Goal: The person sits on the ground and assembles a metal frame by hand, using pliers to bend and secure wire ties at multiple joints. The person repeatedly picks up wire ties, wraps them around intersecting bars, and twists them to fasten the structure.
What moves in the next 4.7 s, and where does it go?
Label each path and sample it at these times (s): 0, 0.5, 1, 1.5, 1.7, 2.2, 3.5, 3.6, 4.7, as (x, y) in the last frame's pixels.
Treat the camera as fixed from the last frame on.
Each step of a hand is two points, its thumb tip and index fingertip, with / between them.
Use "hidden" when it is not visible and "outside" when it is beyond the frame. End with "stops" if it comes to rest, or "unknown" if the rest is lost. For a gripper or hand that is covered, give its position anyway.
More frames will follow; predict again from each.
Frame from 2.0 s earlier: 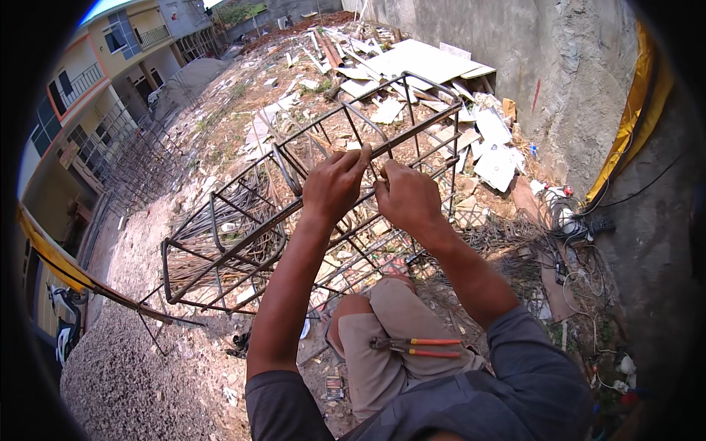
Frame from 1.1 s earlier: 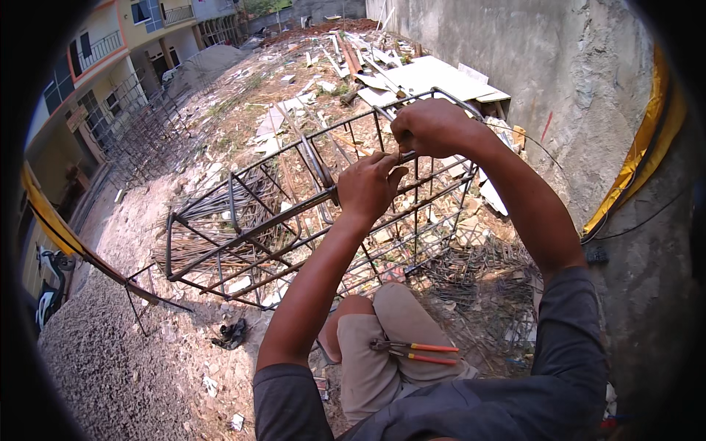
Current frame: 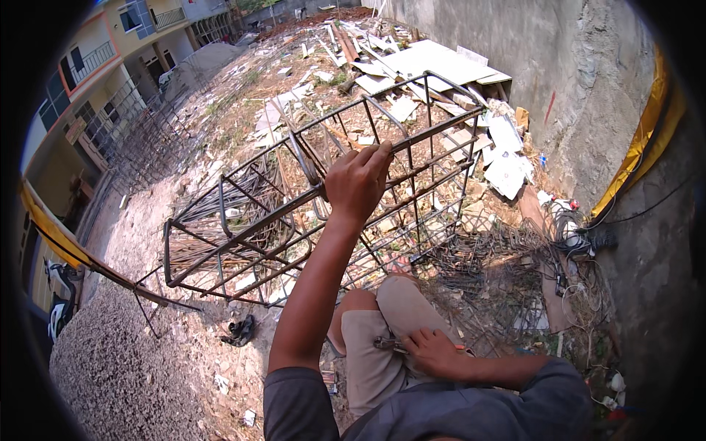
orange-handled pliers: (406, 346) (434, 264) (453, 163) (448, 157) (448, 159) (442, 187) (433, 208) (431, 206) (422, 199)
thin tie wire: (388, 161) (384, 161) (400, 150) (399, 147) (399, 150) (397, 156) stops
left hand: (390, 158)/(389, 146) (385, 159)/(387, 143) (389, 156)/(391, 144) (385, 154)/(391, 142) (385, 153)/(391, 143) (379, 159)/(387, 146) (387, 155)/(393, 145) (386, 155)/(391, 146) (438, 207)/(439, 200)
right hand: (409, 360)/(409, 339) (420, 287)/(413, 283) (477, 180)/(474, 159) (469, 174)/(460, 137) (469, 174)/(463, 143) (433, 207)/(450, 217) (437, 218)/(424, 230) (435, 221)/(427, 226) (434, 213)/(434, 234)

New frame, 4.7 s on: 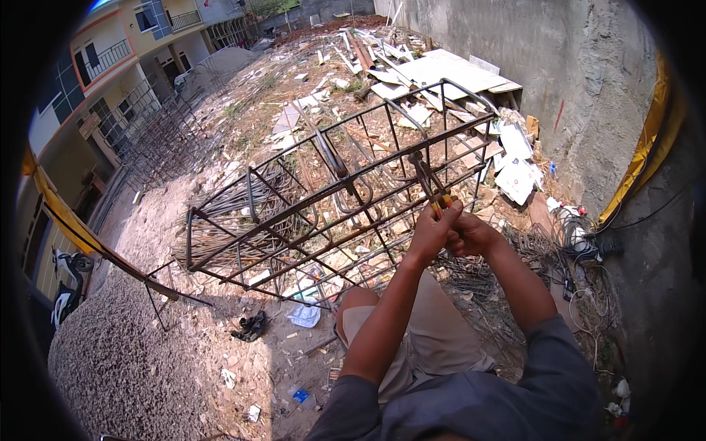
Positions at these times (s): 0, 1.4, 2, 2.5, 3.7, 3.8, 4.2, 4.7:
orange-handled pliers: (437, 195) (440, 196) (436, 197) (434, 201) (446, 245) (446, 248) (476, 234) (458, 288)
thin tie wire: (416, 158) (412, 159) (413, 159) (408, 159) (426, 280) (424, 283) (420, 284) (356, 285)
left hand: (451, 203)/(452, 198) (435, 160)/(445, 173) (436, 165)/(442, 173) (436, 162)/(436, 174) (427, 273)/(429, 272) (426, 276)/(427, 276) (413, 285)/(416, 289) (358, 294)/(358, 299)
right hand: (448, 209)/(447, 229) (445, 232)/(453, 217) (442, 227)/(432, 242) (438, 235)/(441, 219) (450, 263)/(441, 245) (453, 263)/(443, 244) (481, 250)/(466, 234) (470, 292)/(446, 286)

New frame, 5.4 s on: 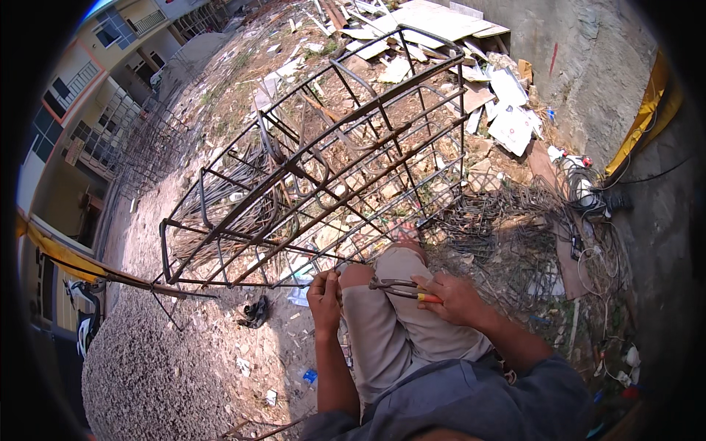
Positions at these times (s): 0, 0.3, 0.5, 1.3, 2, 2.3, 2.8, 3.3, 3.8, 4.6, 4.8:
orange-handled pliers: (416, 291) (399, 312) (403, 306) stops
thin tie wire: (336, 267) (357, 256) (402, 219) (395, 103) (403, 100) (405, 98) (409, 105) (410, 99) (402, 95) (402, 74) (402, 68)
left hand: (333, 273)/(338, 275) (354, 257)/(360, 260) (397, 234)/(404, 241) (385, 83)/(375, 76) (398, 94)/(404, 86) (404, 95)/(403, 86) (408, 91)/(397, 88) (405, 87)/(390, 84) (399, 87)/(397, 80) (412, 93)/(390, 70) (411, 90)/(388, 66)
right hand: (422, 306)/(414, 280) (405, 291)/(402, 262) (413, 198)/(410, 183) (405, 113)/(398, 113) (410, 102)/(400, 114) (416, 93)/(405, 112) (415, 106)/(411, 108) (415, 102)/(402, 90) (407, 104)/(402, 101) (416, 66)/(411, 65) (406, 57)/(407, 58)

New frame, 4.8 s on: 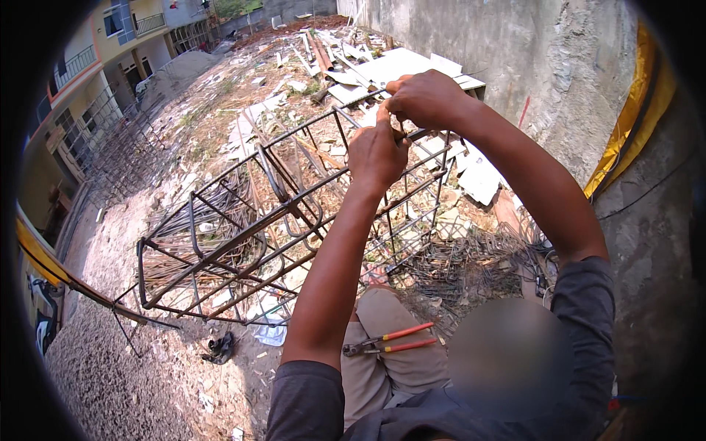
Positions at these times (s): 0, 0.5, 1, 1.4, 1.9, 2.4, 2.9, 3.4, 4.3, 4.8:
orange-handled pliers: (385, 343) (385, 343) (398, 335) (492, 192) (468, 111) (459, 110) (457, 129) (465, 159) (467, 155) (458, 164)
thin tie wire: (397, 121) (404, 133) (403, 133) (412, 134) (419, 133) (416, 131) (414, 134) (419, 139) (417, 137) (414, 143)
left hand: (401, 142)/(383, 117) (403, 141)/(396, 128) (404, 145)/(397, 128) (410, 143)/(403, 127) (409, 142)/(402, 122) (408, 143)/(402, 122) (405, 140)/(402, 127) (402, 139)/(402, 138) (400, 140)/(402, 128) (400, 144)/(405, 140)
right hand: (403, 111)/(403, 112) (435, 180)/(435, 157) (406, 348)/(403, 324) (487, 206)/(488, 200) (485, 109)/(464, 84) (479, 101)/(452, 73) (467, 142)/(490, 136) (477, 186)/(482, 164) (483, 172)/(492, 163) (484, 195)/(486, 172)

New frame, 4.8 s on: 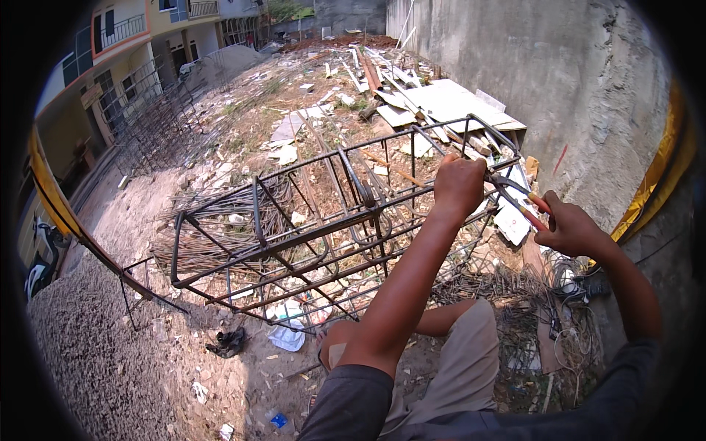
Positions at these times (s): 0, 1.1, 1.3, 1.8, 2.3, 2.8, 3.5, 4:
orange-handled pliers: (527, 203) (531, 185) (532, 190) (529, 203) (532, 207) (525, 203) (529, 194) (506, 224)
left hand: (476, 175)/(480, 172) (480, 184)/(480, 172) (479, 184)/(480, 172) (479, 185)/(481, 172) (481, 186)/(483, 171) (477, 184)/(478, 170) (471, 180)/(475, 158) (471, 180)/(474, 161)
right hand: (542, 234)/(546, 214) (546, 198)/(553, 175) (545, 207)/(555, 195) (535, 238)/(546, 214) (545, 241)/(543, 225) (529, 220)/(538, 216) (542, 218)/(545, 193) (514, 233)/(501, 237)

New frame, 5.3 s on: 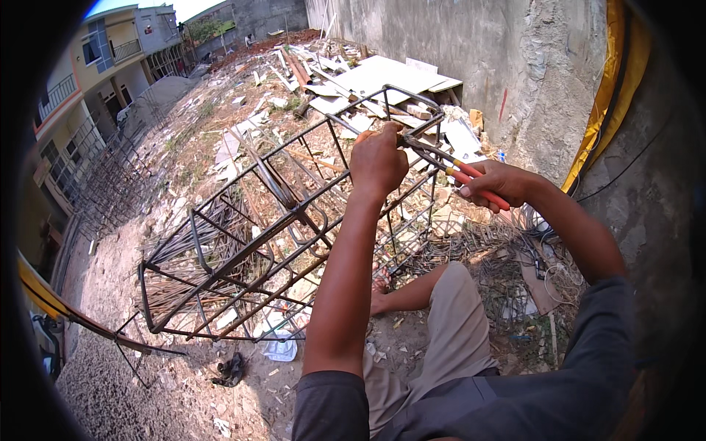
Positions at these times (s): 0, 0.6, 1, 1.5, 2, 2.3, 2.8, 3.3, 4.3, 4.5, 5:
orange-handled pliers: (453, 169) (450, 169) (442, 177) (455, 149) (458, 225) (438, 284) (418, 311) (415, 287) (414, 349) (407, 359) (393, 383)
thin tie wire: (404, 139) (400, 139) (402, 137) (402, 137) (428, 192) (413, 232) (388, 296) (403, 332) (351, 339) (349, 341) (323, 353)
left hand: (394, 151)/(394, 131) (389, 149)/(392, 131) (387, 149)/(391, 131) (387, 151)/(392, 133) (392, 153)/(392, 132) (405, 211)/(398, 185) (394, 301)/(391, 302) (388, 322)/(388, 323) (340, 337)/(342, 330) (339, 341)/(340, 333) (310, 357)/(307, 347)
right hand: (463, 185)/(464, 191) (466, 164)/(465, 188) (454, 206)/(445, 203) (463, 162)/(480, 154) (463, 229)/(460, 247) (439, 288)/(434, 297) (421, 320)/(416, 320) (420, 298)/(408, 298) (428, 358)/(419, 334) (426, 367)/(414, 345) (395, 360)/(385, 349)

